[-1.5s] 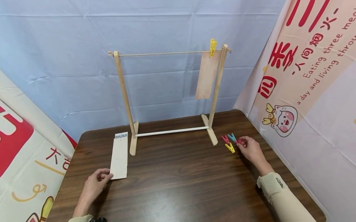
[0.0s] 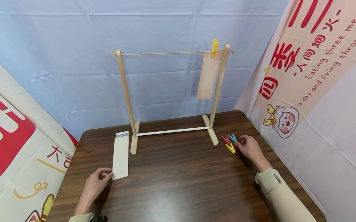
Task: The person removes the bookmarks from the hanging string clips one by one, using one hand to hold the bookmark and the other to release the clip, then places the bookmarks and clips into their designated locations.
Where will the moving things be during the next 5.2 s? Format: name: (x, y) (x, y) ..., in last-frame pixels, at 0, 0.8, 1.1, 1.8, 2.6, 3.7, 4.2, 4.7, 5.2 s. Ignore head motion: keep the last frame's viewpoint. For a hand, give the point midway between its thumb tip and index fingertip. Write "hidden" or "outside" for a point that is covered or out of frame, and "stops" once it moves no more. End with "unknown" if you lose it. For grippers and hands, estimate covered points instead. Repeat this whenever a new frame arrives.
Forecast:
left hand: (116, 171) (122, 164) (127, 161) (136, 153) (144, 154) (155, 146) (163, 139) (169, 133) (173, 126)
right hand: (242, 141) (241, 132) (240, 127) (237, 114) (233, 102) (228, 90) (226, 82) (227, 74) (226, 68)

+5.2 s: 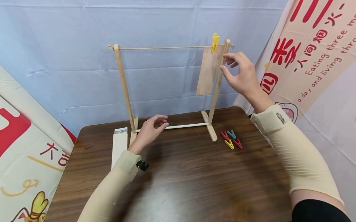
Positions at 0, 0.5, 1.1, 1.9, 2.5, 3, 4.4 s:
left hand: (172, 121) (178, 115) (188, 109) (198, 100) (203, 96) (204, 99) (204, 99)
right hand: (226, 62) (227, 54) (226, 45) (222, 39) stops

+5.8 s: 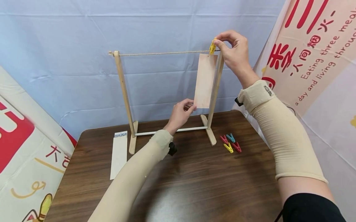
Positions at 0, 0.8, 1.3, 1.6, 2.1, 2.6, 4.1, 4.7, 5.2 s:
pale pink bookmark: (205, 81) (202, 85) (198, 87) (196, 89) (192, 92) (182, 96) (159, 107) (150, 115) (144, 120)
yellow clothespin: (212, 47) (213, 45) (213, 45) (213, 48) (213, 54) (214, 64) (215, 89) (216, 98) (218, 105)
left hand: (201, 105) (198, 109) (194, 111) (191, 112) (188, 115) (180, 120) (161, 130) (152, 138) (146, 142)
right hand: (218, 40) (220, 42) (219, 44) (220, 47) (220, 54) (220, 63) (220, 89) (222, 98) (222, 105)

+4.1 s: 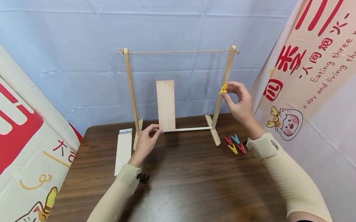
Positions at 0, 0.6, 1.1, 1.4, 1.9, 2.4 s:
pale pink bookmark: (166, 106) (157, 113) (151, 118) (145, 119) (135, 122) hidden
yellow clothespin: (224, 89) (224, 98) (225, 105) (225, 109) (227, 114) hidden
left hand: (166, 129) (157, 136) (152, 140) (147, 142) (137, 144) unknown
right hand: (229, 89) (229, 98) (230, 105) (229, 109) (231, 115) unknown

